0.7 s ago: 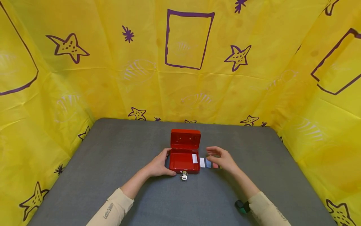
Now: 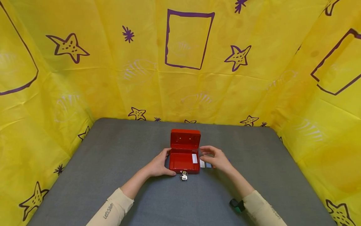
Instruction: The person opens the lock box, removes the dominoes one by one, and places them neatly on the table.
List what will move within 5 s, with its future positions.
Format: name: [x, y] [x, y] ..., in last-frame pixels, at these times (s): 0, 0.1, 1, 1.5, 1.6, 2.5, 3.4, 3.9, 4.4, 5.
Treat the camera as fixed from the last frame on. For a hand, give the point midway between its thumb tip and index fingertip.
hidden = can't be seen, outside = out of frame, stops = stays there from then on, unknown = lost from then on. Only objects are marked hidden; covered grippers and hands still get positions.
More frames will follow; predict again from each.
white domino: [195, 158] [195, 158] [195, 158] hidden hidden hidden [186, 159] [186, 160] [182, 161] [181, 161]
right hand: [199, 154] [197, 154] [188, 158] [184, 159] [184, 159] [181, 161] [181, 160] [181, 162] [177, 163] [176, 162]

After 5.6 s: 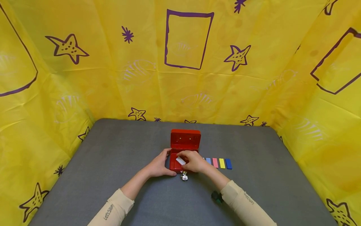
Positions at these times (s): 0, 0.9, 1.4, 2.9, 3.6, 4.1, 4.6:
white domino: [180, 161] [181, 161] [182, 160] [195, 154] [208, 155] [218, 156] [227, 158]
right hand: [177, 163] [176, 163] [178, 162] [193, 154] [207, 156] [217, 157] [226, 159]

